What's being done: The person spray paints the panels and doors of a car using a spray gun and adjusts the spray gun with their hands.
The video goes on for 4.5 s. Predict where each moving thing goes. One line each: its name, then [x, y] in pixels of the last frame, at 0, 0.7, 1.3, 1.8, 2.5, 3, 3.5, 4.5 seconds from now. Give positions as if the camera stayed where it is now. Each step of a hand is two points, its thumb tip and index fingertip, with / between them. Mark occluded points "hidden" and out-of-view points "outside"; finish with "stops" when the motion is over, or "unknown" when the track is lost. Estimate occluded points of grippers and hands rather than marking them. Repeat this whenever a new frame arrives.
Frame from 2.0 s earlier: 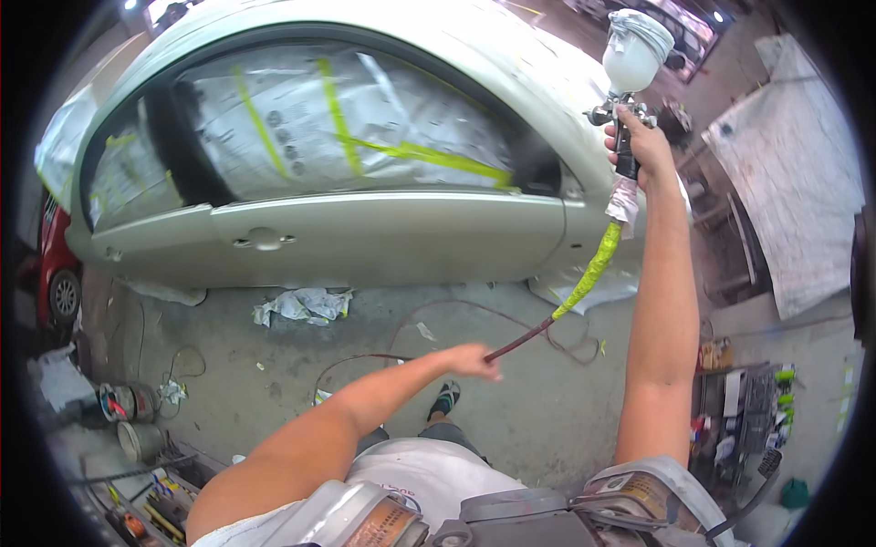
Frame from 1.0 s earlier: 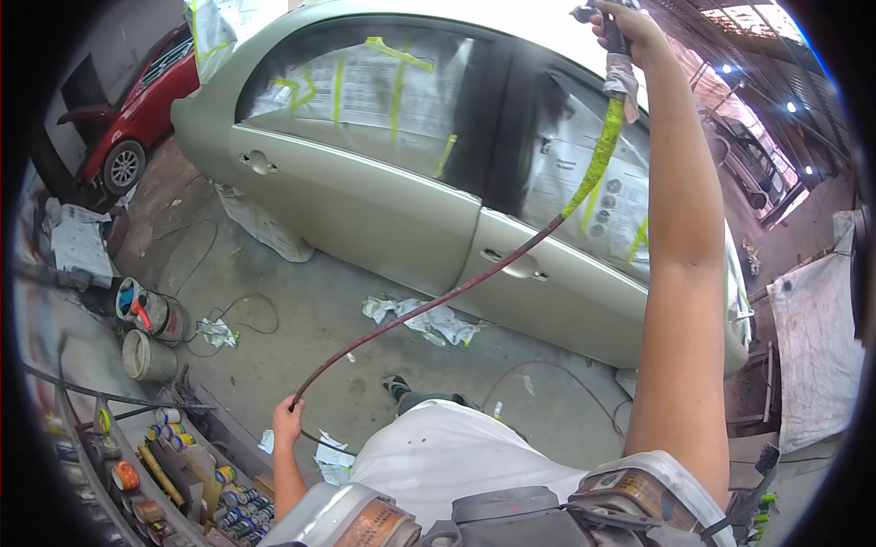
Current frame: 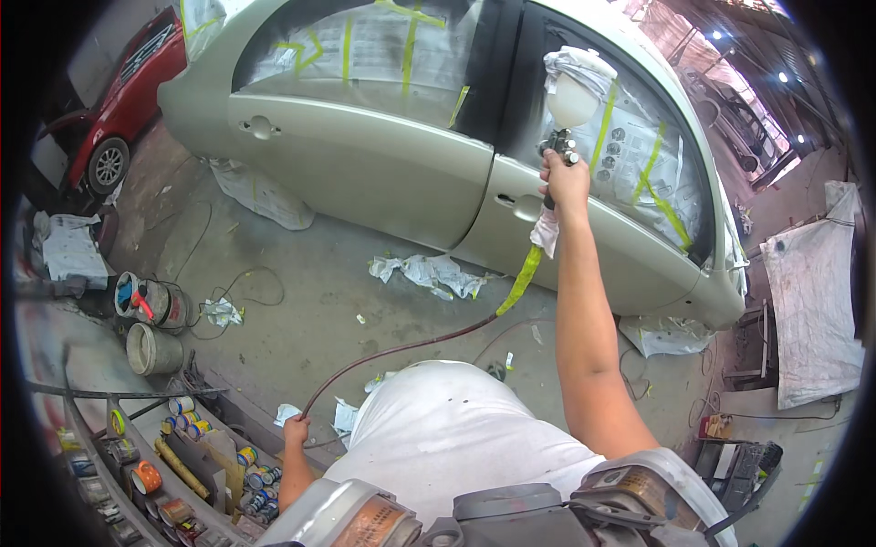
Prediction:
spray gun with white cup: [565, 126] [720, 131] [752, 284] [740, 117] outside outside [164, 44] outside
red air hose with yellow tape: [431, 342] [589, 303] [613, 335] [542, 250] [290, 173] [172, 171] [124, 196] [170, 160]
left hand: [309, 419]/[307, 417] [405, 370]/[398, 368] [443, 330]/[435, 327] [357, 302]/[353, 298] [235, 341]/[233, 337] [148, 336]/[146, 335] [47, 271]/[49, 273] [150, 226]/[147, 227]
right hand: [546, 150]/[547, 150] [709, 141]/[705, 151] [737, 288]/[735, 290] [728, 118]/[724, 123] outside outside [162, 56]/[164, 57] outside

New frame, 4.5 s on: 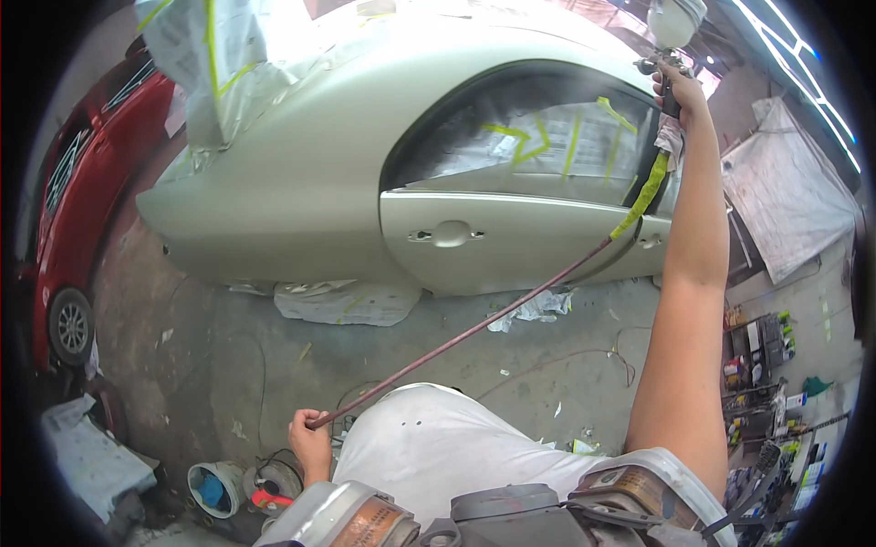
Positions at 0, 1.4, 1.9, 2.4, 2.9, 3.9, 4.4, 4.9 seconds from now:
spray gun with white cup: [668, 52] [359, 198] [397, 173] [378, 125] [115, 157] [291, 211] [447, 271] [226, 296]
red air hose with yellow tape: [490, 321] [252, 387] [240, 375] [283, 369] [184, 344] [216, 355] [259, 324] [177, 352]
left hand: [325, 415]/[315, 417] [185, 348]/[184, 346] [170, 342]/[165, 339] [235, 342]/[235, 339] [208, 399]/[207, 396] [197, 381]/[198, 377] [217, 361]/[220, 356] [168, 345]/[170, 342]
right hand: [657, 62]/[656, 69] [357, 240]/[365, 235] [391, 206]/[400, 189] [366, 169]/[389, 151] [118, 179]/[123, 177] [276, 245]/[285, 242] [415, 278]/[417, 280] [213, 313]/[219, 315]

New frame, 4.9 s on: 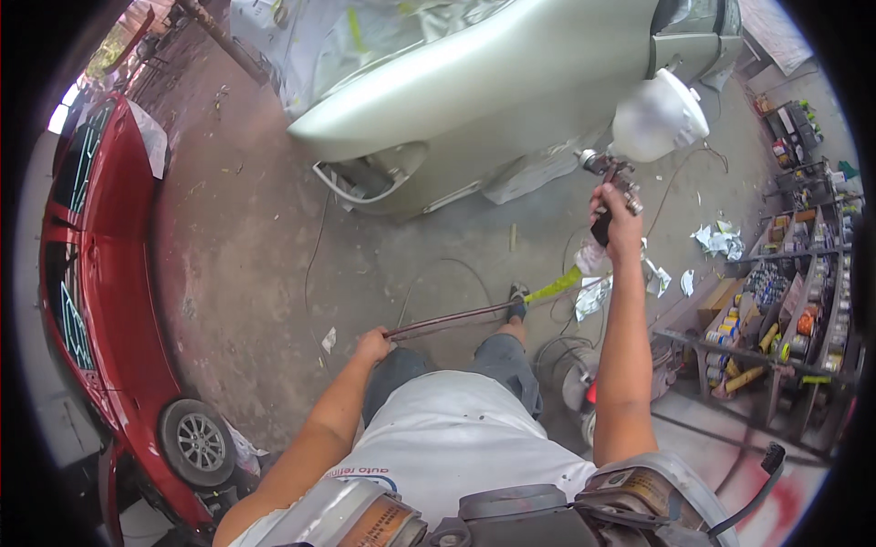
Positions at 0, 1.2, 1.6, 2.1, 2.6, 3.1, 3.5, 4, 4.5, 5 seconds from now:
spray gun with white cup: [627, 153] [317, 249] [547, 202] [696, 130] [534, 257] [545, 220] [654, 162] [674, 155] [661, 152] [659, 135]
red air hose with yellow tape: [472, 313] [339, 348] [438, 313] [562, 214] [439, 315] [523, 270] [586, 235] [588, 233] [594, 223] [636, 185]
left hand: [390, 338]/[386, 334] [330, 384]/[328, 384] [367, 346]/[364, 341] [479, 285]/[471, 283] [393, 344]/[389, 339] [468, 318]/[459, 314] [504, 298]/[493, 298] [488, 311]/[478, 311] [501, 286]/[492, 286] [598, 241]/[589, 245]
right hand: [604, 187]/[600, 189] [336, 293]/[336, 255] [519, 238]/[528, 220] [675, 140]/[677, 137] [545, 279]/[543, 255] [562, 237]/[569, 206] [645, 182]/[643, 178] [663, 171]/[658, 170] [654, 165]/[651, 167] [655, 144]/[652, 142]

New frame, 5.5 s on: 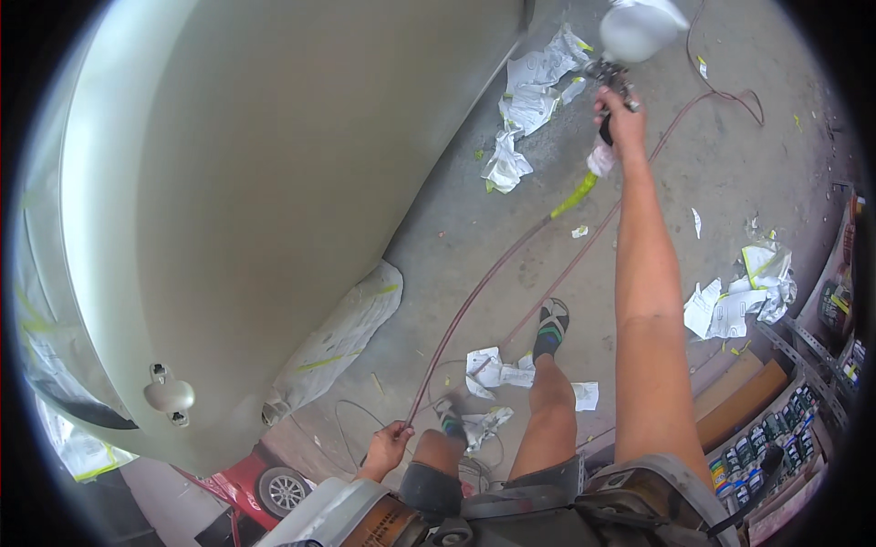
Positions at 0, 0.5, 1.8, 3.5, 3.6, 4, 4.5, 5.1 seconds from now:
spray gun with white cup: [621, 57] [425, 305] [382, 421] [295, 467] [299, 457] hidden hidden [147, 445]
red air hose with yellow tape: [476, 290] [393, 423] [373, 458] [379, 468] [384, 460] [521, 330] [495, 360] [370, 519]
left hand: [412, 431]/[409, 428] [355, 465]/[352, 463] [377, 490]/[372, 488] [410, 505]/[406, 501] [413, 501]/[409, 498] [465, 478]/[459, 475] [449, 480]/[444, 474] [436, 530]/[434, 526]
right hand: [603, 91]/[608, 79] [436, 339]/[441, 313] [401, 447]/[400, 423] [359, 476]/[292, 453] [369, 463]/[297, 437] outside unknown

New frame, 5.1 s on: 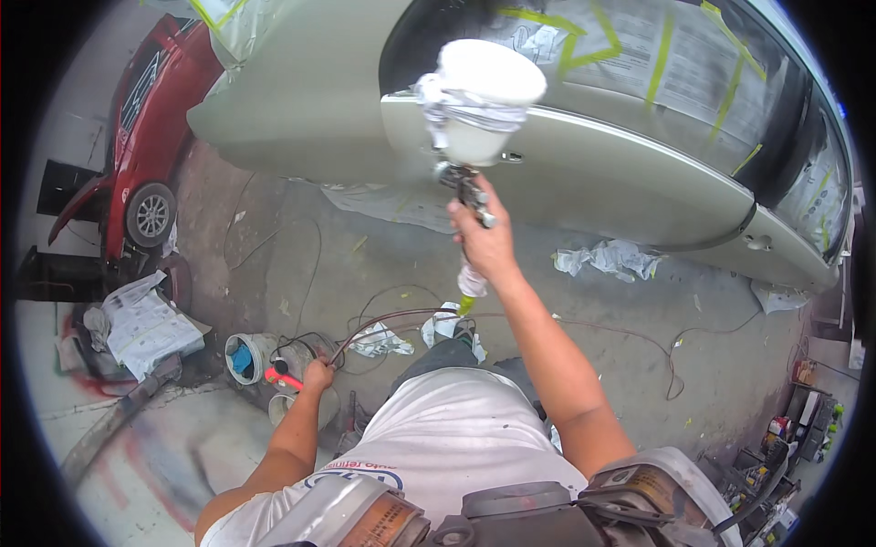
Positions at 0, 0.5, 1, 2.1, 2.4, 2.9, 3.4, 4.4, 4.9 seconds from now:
spray gun with white cup: [468, 148] [646, 162] [786, 262] [834, 304] [834, 317] [806, 296] [740, 303] [799, 309] [719, 322]
red air hose with yellow tape: [397, 313] [487, 304] [654, 335] [774, 330] [779, 334] [731, 359] [692, 378] [741, 337] [682, 378]
left hand: [334, 367]/[329, 364] [387, 363]/[381, 361] [509, 382]/[499, 379] [693, 371]/[687, 370] [713, 385]/[707, 383] [653, 434]/[645, 435] [634, 455]/[625, 458] [687, 404]/[680, 406] [640, 440]/[633, 442]
right hand: [457, 206]/[474, 170] [622, 206]/[631, 181] [770, 282]/[772, 266] [826, 309]/[826, 306] [824, 315]/[824, 315] [795, 312]/[796, 302] [734, 328]/[747, 302] [788, 318]/[790, 312] [717, 338]/[730, 315]

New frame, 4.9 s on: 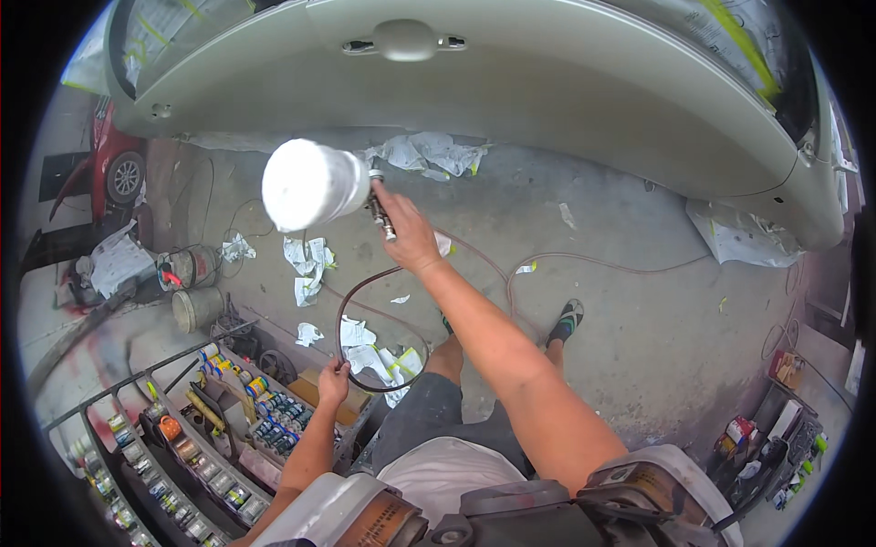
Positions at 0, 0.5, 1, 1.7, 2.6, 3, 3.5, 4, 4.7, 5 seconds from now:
spray gun with white cup: [345, 187] [577, 195] [762, 271] [373, 189] [729, 251] [549, 173] [419, 178] [646, 216] [664, 219] [589, 186]
red air hose with yellow tape: [361, 284] [498, 265] [593, 258] [377, 278] [581, 250] [478, 239] [426, 248] [559, 255] [518, 199] [429, 217]
left hand: [349, 364]/[345, 364] [412, 347]/[406, 344] [462, 341]/[457, 339] [360, 357]/[357, 357] [477, 314]/[473, 311] [420, 292]/[416, 286] [391, 308]/[387, 303] [479, 298]/[477, 292] [428, 247]/[425, 242] [376, 260]/[371, 257]
right hand: [392, 223]/[390, 178] [582, 233]/[610, 204] [734, 267]/[741, 266] [411, 225]/[410, 185] [700, 254]/[712, 252] [547, 206]/[561, 188] [447, 208]/[442, 178] [629, 240]/[645, 231] [646, 215]/[644, 215] [571, 194]/[572, 194]

